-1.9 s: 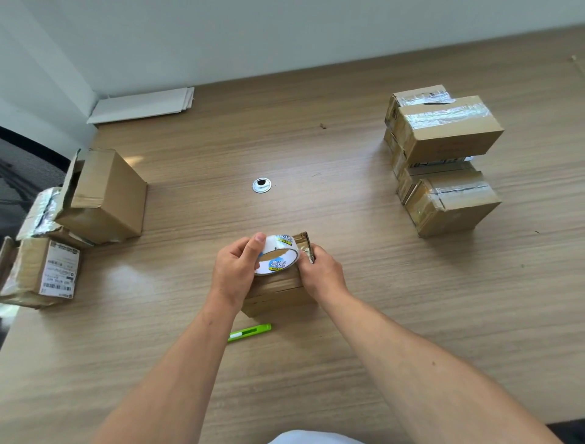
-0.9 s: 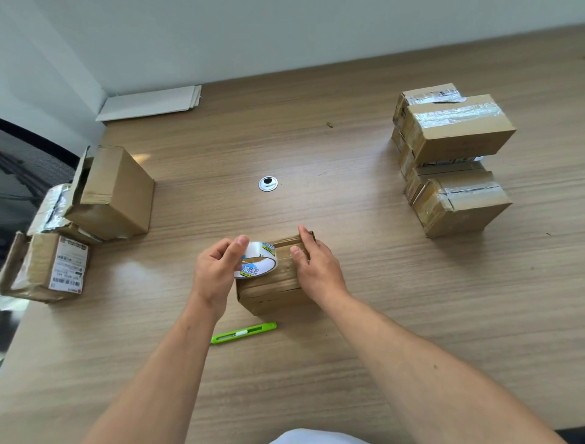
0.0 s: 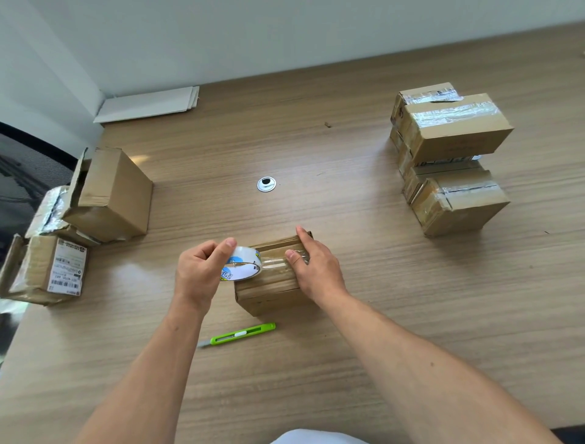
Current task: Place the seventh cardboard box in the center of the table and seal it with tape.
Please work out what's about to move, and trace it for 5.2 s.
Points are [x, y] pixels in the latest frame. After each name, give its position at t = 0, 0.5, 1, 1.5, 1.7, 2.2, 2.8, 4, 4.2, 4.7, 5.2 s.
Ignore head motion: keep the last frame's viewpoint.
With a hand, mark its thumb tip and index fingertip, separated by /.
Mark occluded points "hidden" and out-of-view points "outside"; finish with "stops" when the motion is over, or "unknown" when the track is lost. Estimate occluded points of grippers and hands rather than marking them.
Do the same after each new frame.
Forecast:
small brown cardboard box: [276, 276] [276, 275] [276, 276] [276, 274] [276, 275] [275, 273] [276, 273] [260, 271] [265, 270] [279, 272] [287, 275]
roll of clear tape: [239, 264] [239, 262] [238, 264] [223, 267] [220, 267] [209, 273] [212, 278] [213, 257] [235, 253] [269, 242] [290, 242]
left hand: [234, 235]/[225, 262] [215, 240]/[223, 260] [224, 236]/[230, 253] [208, 241]/[205, 269] [195, 245]/[199, 263] [196, 248]/[188, 272] [201, 254]/[194, 277] [205, 225]/[201, 252] [236, 222]/[227, 248] [276, 216]/[264, 228] [292, 217]/[284, 240]
right hand: [288, 249]/[299, 225] [291, 247]/[299, 225] [291, 248]/[298, 226] [292, 247]/[301, 225] [291, 246]/[312, 221] [291, 247]/[315, 225] [293, 246]/[310, 243] [293, 248]/[288, 262] [308, 250]/[317, 253] [296, 228]/[295, 244] [310, 239]/[293, 247]

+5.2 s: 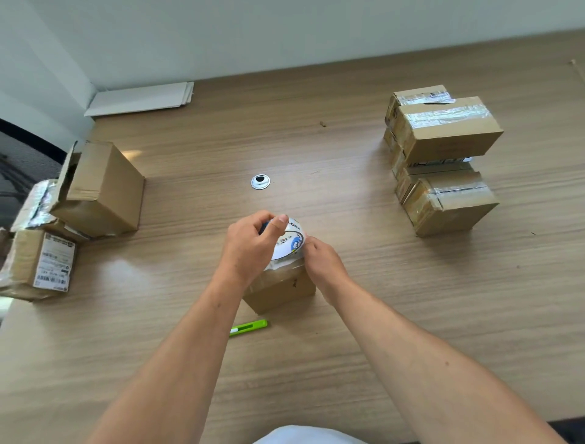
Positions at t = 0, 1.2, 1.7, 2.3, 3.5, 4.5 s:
roll of clear tape: [283, 239] [272, 243] [266, 245] [268, 244] [248, 250] [227, 255]
left hand: [285, 213]/[277, 237] [270, 223]/[244, 248] [268, 227]/[246, 249] [258, 217]/[256, 244] [226, 228]/[234, 255] [214, 227]/[215, 259]
right hand: [303, 237]/[286, 245] [305, 233]/[293, 244] [292, 232]/[292, 248] [294, 236]/[296, 250] [278, 235]/[294, 224] [270, 237]/[291, 210]

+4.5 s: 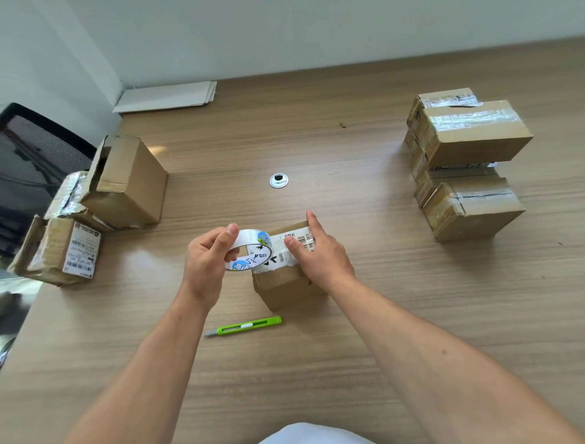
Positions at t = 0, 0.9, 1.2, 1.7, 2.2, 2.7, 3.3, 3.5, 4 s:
roll of clear tape: [249, 250] [227, 267] [228, 268] [238, 260] [253, 243] [290, 236] [316, 247] [317, 246] [311, 247]
left hand: [237, 222]/[237, 253] [225, 246]/[201, 275] [227, 249]/[200, 275] [235, 237]/[218, 266] [244, 230]/[254, 236] [297, 220]/[293, 228] [327, 230]/[319, 248] [314, 223]/[306, 248] [312, 224]/[298, 249]
right hand: [289, 235]/[310, 209] [289, 236]/[310, 211] [288, 236]/[308, 212] [301, 235]/[320, 211] [310, 234]/[324, 215] [330, 246]/[332, 236] [317, 244]/[313, 240] stops

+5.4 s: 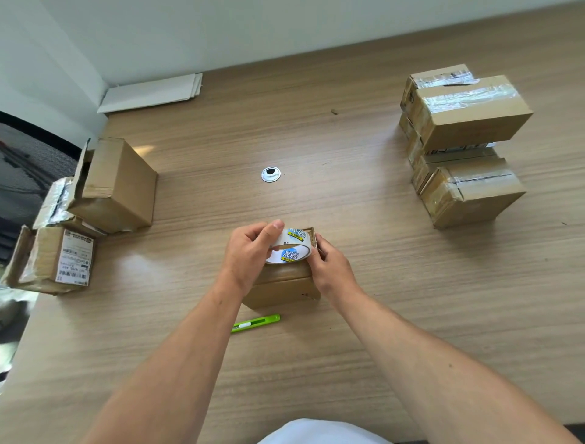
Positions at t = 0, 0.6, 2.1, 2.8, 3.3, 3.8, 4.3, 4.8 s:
roll of clear tape: [289, 246] [261, 250] [237, 254] [236, 253] [218, 257] [211, 261] [209, 262] [207, 270]
left hand: [284, 221]/[267, 250] [260, 222]/[235, 250] [227, 228]/[207, 254] [215, 235]/[211, 247] [201, 237]/[185, 255] [195, 239]/[184, 260] [187, 241]/[190, 256] [190, 249]/[192, 269]
right hand: [305, 244]/[305, 234] [305, 246]/[302, 242] [292, 244]/[312, 215] [280, 245]/[306, 214] [282, 245]/[306, 215] [279, 244]/[306, 214] [275, 247]/[304, 217] [282, 248]/[306, 219]

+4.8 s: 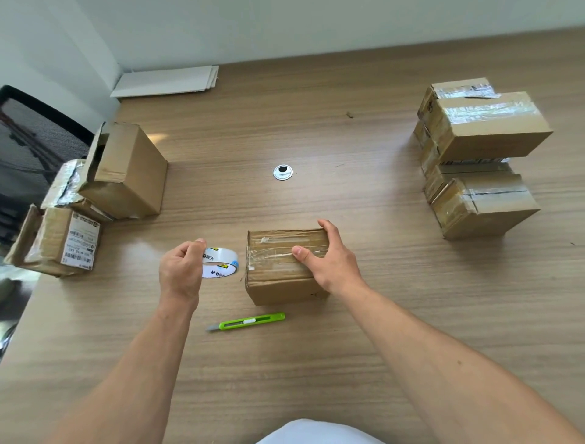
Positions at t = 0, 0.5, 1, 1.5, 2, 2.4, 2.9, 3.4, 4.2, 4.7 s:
small brown cardboard box: [288, 266] [304, 262] [299, 261] [295, 264] [290, 267] stops
roll of clear tape: [218, 263] [245, 257] [242, 266] [237, 273] [227, 275] stops
green utility knife: [247, 321] [247, 321] [247, 321] [247, 321] [247, 321] [254, 320] [236, 312] [176, 317] [202, 280] [201, 279]
left hand: [202, 241]/[203, 261] [229, 234]/[218, 260] [228, 243]/[218, 261] [225, 246]/[222, 272] [195, 294]/[200, 297] [255, 335]/[256, 320] [235, 312]/[239, 309] [193, 318]/[185, 311] [196, 283]/[207, 282] [199, 280]/[212, 281]
right hand: [294, 246]/[319, 220] [316, 243]/[335, 218] [305, 243]/[327, 218] [302, 245]/[324, 220] [294, 246]/[318, 218] [289, 247]/[314, 220] stops

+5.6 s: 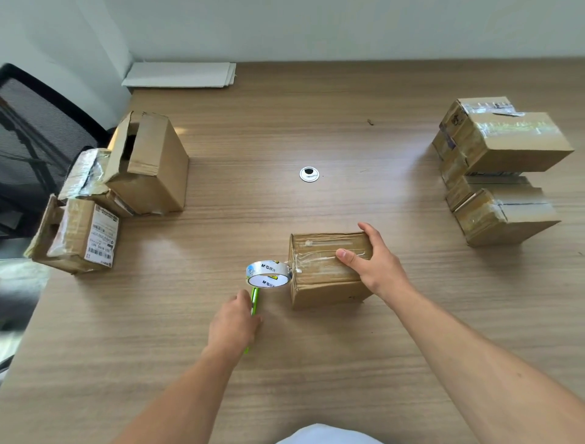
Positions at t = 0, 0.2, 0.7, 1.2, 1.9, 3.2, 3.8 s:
roll of clear tape: [268, 274] [268, 274] [271, 277] [267, 285] [261, 279] [245, 316] [200, 311]
left hand: [258, 315]/[247, 309] [260, 315]/[244, 312] [287, 267]/[288, 263] [284, 271]/[286, 270] [269, 261]/[275, 262] [230, 301]/[240, 283] [197, 323]/[205, 313]
right hand: [337, 248]/[359, 222] [337, 248]/[359, 222] [337, 249]/[359, 222] [336, 249]/[358, 223] [337, 249]/[359, 221] [250, 275]/[254, 285] [205, 264]/[205, 269]

